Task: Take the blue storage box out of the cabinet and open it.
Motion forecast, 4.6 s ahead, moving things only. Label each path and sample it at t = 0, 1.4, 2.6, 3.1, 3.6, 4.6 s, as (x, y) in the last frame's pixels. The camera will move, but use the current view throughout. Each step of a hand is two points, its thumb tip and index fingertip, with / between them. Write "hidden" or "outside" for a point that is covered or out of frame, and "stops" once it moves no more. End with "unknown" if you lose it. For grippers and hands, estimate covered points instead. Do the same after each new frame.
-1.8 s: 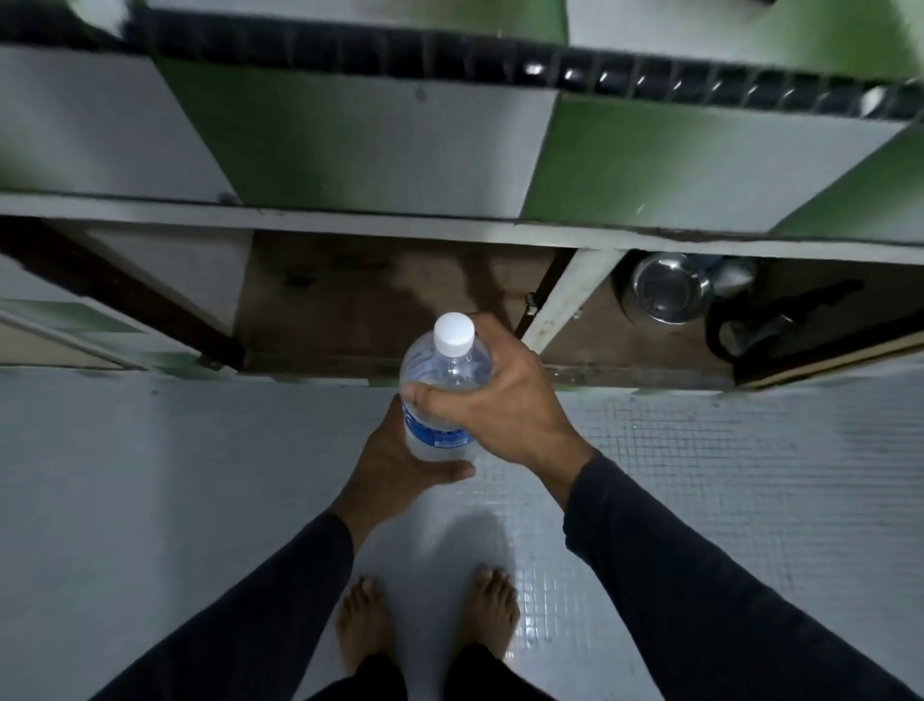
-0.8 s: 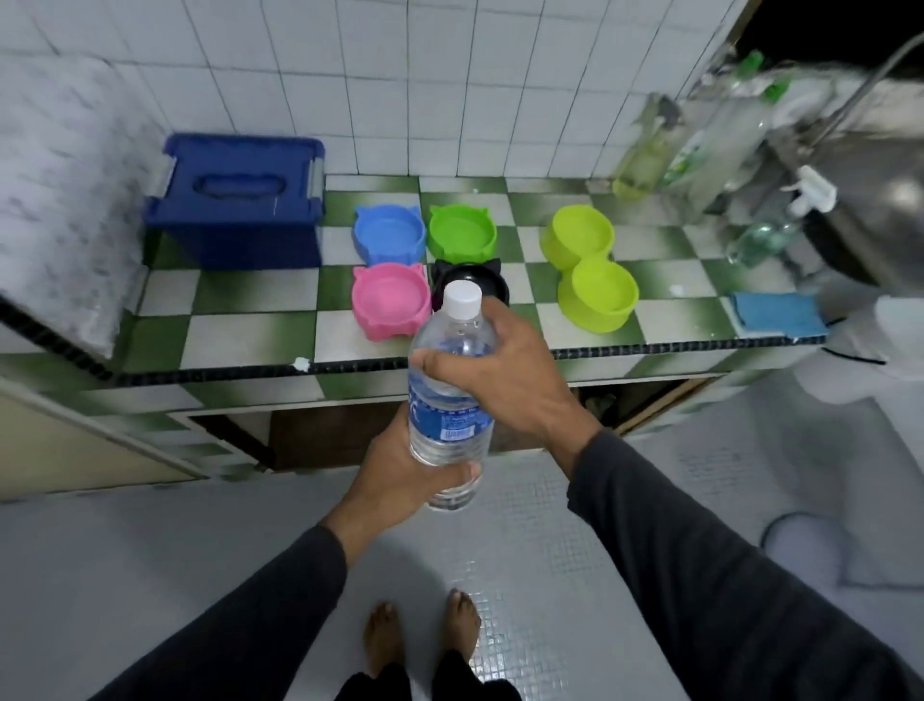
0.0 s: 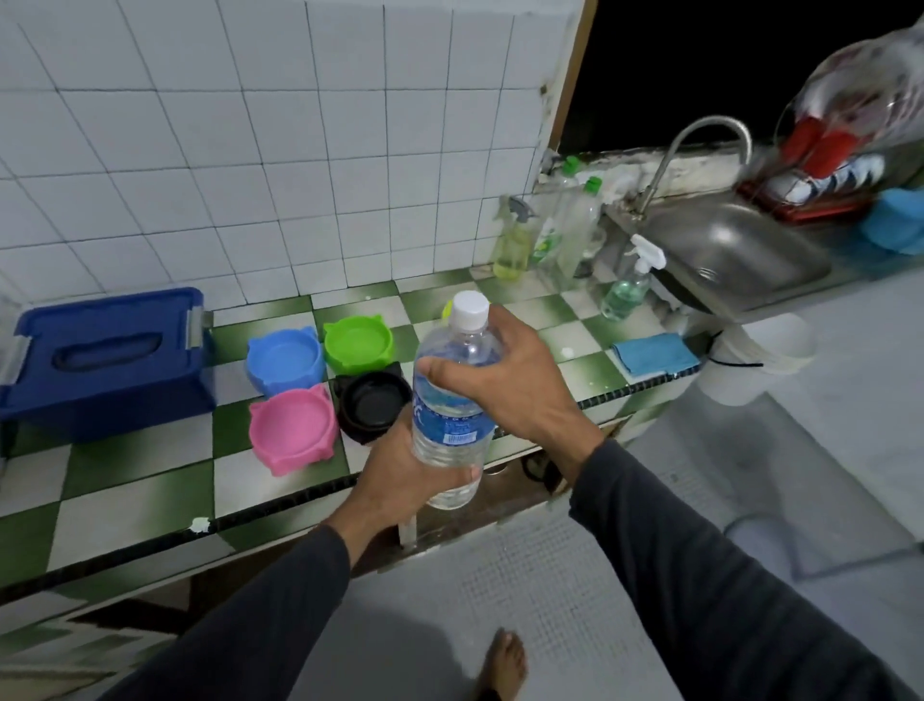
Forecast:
clear water bottle with blue label: (455, 405) (543, 309) (534, 317) stops
left hand: (480, 468)/(448, 400) (571, 322)/(550, 293) (563, 318)/(536, 299) (547, 321)/(534, 296) (530, 307)/(508, 291) (435, 378)/(412, 369)
right hand: (421, 362)/(456, 338) (560, 242)/(575, 225) (555, 258)/(556, 239) (559, 258)/(561, 236) (585, 296)/(590, 269) (517, 357)/(513, 334)

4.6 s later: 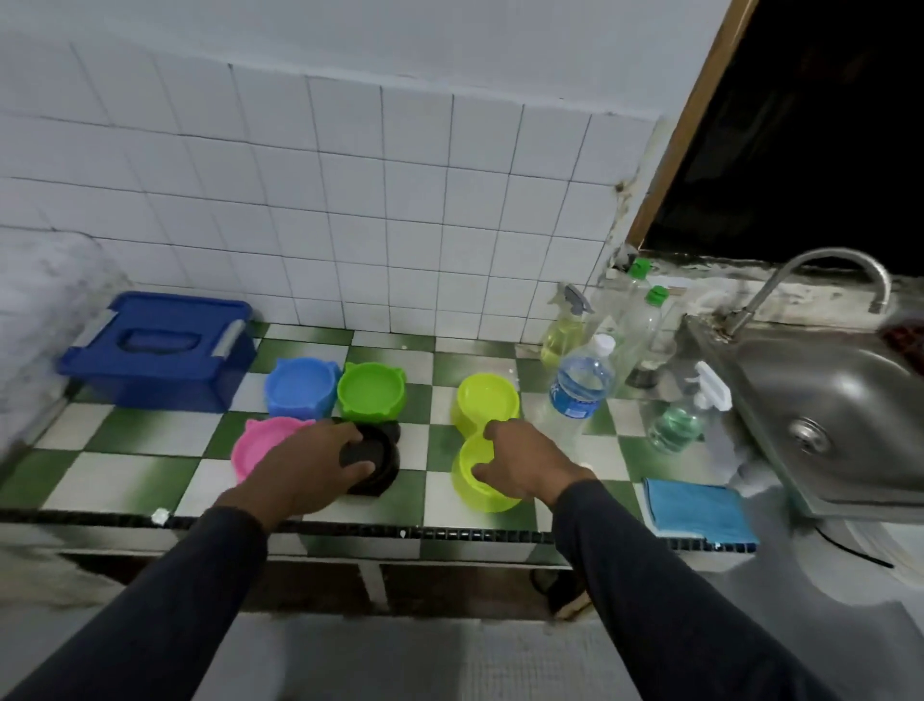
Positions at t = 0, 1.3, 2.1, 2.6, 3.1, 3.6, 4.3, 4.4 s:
left hand: (373, 462)/(361, 443) (70, 370)/(68, 356) (93, 333)/(93, 328) (96, 329)/(109, 318) (95, 323)/(92, 313) (83, 327)/(90, 315) stops
right hand: (475, 467)/(489, 438) (153, 372)/(180, 352) (171, 341)/(201, 330) (204, 343)/(221, 331) (214, 335)/(234, 320) (236, 334)/(228, 332) (224, 330)/(235, 325) (222, 330)/(234, 325)

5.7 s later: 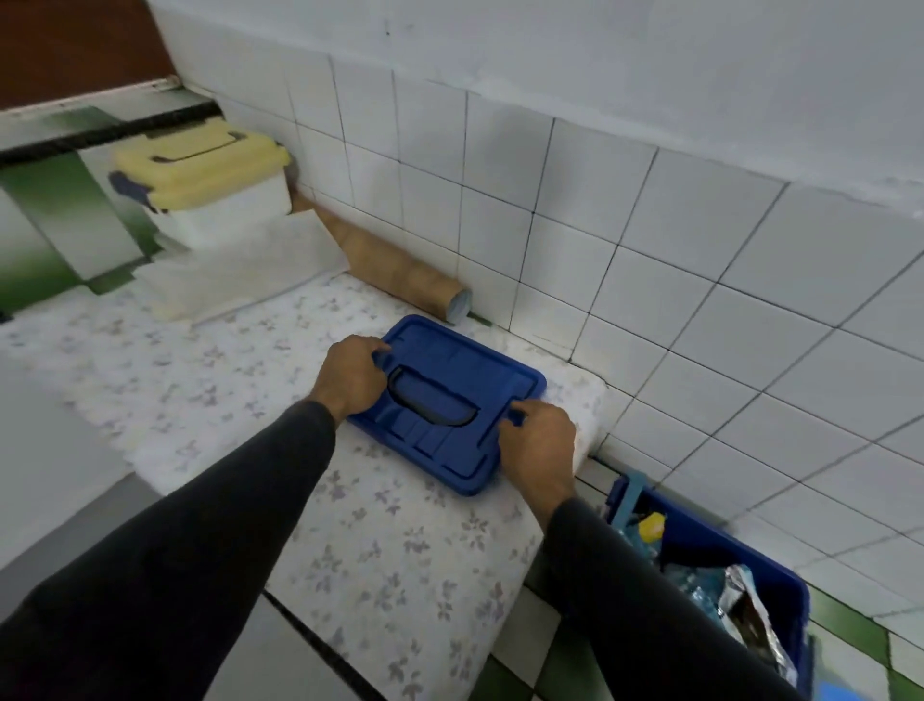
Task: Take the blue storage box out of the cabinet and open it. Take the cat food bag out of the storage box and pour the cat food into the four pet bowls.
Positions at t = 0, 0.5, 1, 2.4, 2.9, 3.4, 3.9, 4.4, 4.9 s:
blue storage box lid with handle: (445, 400) (441, 400) (419, 389) stops
light blue foil cat food bag: (729, 610) (729, 610) (729, 610) (700, 610) (698, 611) (700, 597) (689, 595) (696, 599) (734, 614)
left hand: (370, 371)/(380, 348) (381, 378)/(381, 362) (542, 451)/(532, 431) (719, 556)/(733, 559) (738, 562)/(758, 577) (712, 533)/(719, 542) (701, 531)/(711, 537) (706, 528)/(708, 536) (675, 583)/(708, 572)
right hand: (512, 420)/(505, 415) (498, 420)/(503, 422) (626, 517)/(638, 505) (759, 688)/(771, 671) (748, 685)/(764, 673) (720, 657)/(770, 636) (721, 651)/(735, 633) (771, 661)/(773, 653) (812, 659)/(827, 663)

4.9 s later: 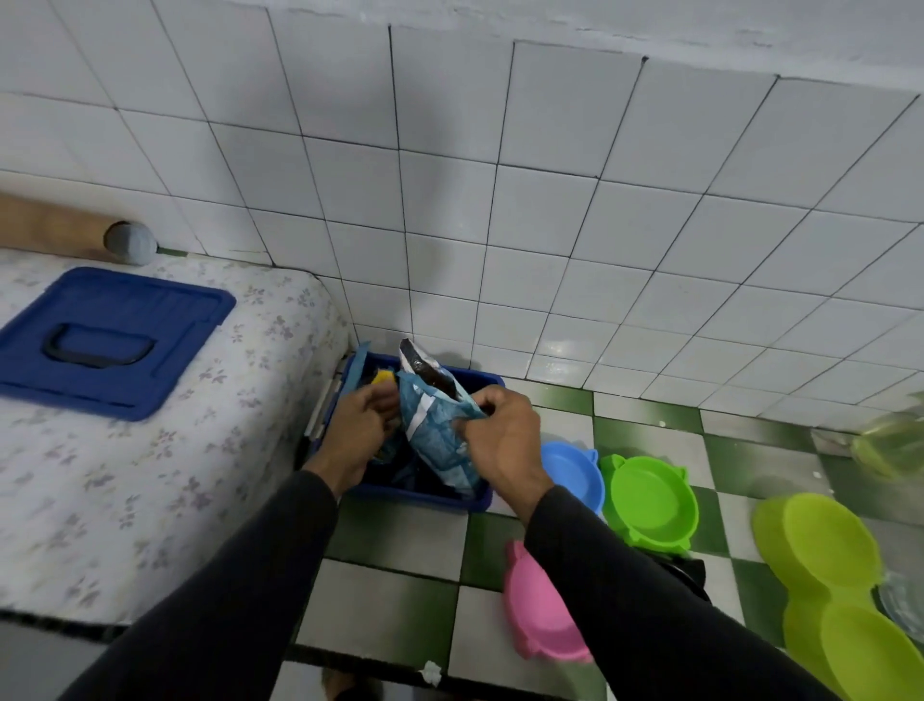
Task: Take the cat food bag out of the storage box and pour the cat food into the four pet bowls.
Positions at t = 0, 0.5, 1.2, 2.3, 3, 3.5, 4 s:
light blue foil cat food bag: (437, 419) (430, 407) (559, 444) (687, 496) (670, 485) (660, 480) (655, 484)
left hand: (387, 416)/(405, 395) (403, 416)/(408, 381) (520, 460)/(510, 414) (662, 512)/(660, 484) (658, 508)/(655, 481) (646, 513)/(641, 486) (651, 529)/(642, 490)
right hand: (462, 421)/(461, 417) (468, 396)/(466, 389) (612, 435)/(596, 413) (715, 470)/(703, 462) (675, 453)/(670, 438) (663, 449)/(653, 434) (653, 450)/(636, 435)

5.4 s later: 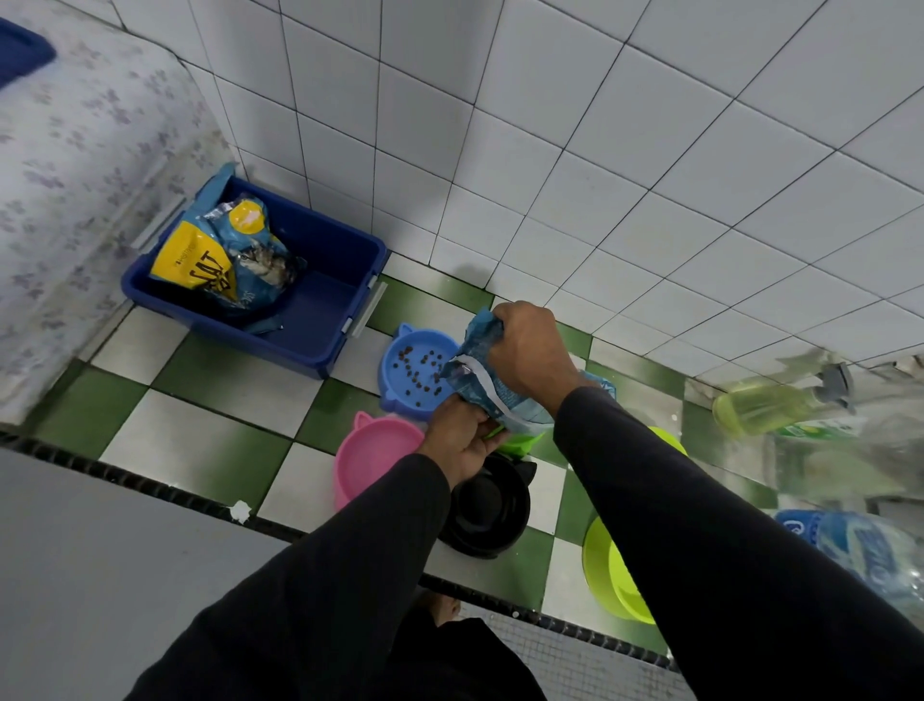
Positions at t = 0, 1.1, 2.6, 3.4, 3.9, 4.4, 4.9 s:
light blue foil cat food bag: (494, 376) (492, 375) (496, 376) (560, 393) (605, 402) (615, 419) (605, 422)
left hand: (492, 421)/(500, 386) (497, 410)/(501, 388) (496, 414)/(495, 376) (524, 408)/(525, 358) (582, 421)/(570, 377) (588, 438)/(583, 404) (589, 447)/(589, 423)
right hand: (496, 338)/(492, 330) (491, 336)/(483, 324) (506, 335)/(500, 332) (604, 378)/(593, 368) (651, 389)/(640, 372) (657, 392)/(645, 379) (633, 391)/(616, 379)

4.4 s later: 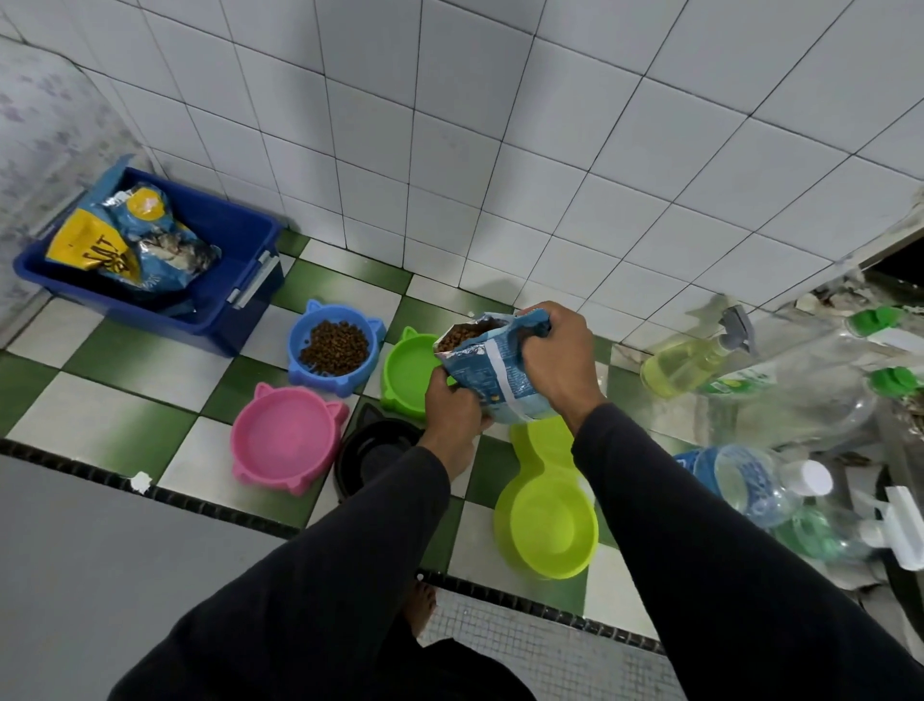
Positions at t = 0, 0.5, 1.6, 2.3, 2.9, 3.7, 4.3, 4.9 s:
light blue foil cat food bag: (495, 369) (491, 374) (484, 372) (479, 370) (479, 369) (481, 373) (505, 384) (507, 391)
left hand: (477, 392)/(471, 359) (483, 403)/(487, 381) (484, 402)/(495, 387) (480, 404)/(487, 384) (463, 390)/(483, 386) (456, 384)/(477, 386) (459, 383)/(472, 370) (458, 379)/(464, 361)
right hand: (528, 336)/(515, 324) (504, 337)/(490, 328) (482, 324)/(472, 325) (478, 326)/(468, 335) (480, 326)/(469, 335) (490, 332)/(484, 342) (530, 348)/(518, 336) (545, 373)/(542, 356)

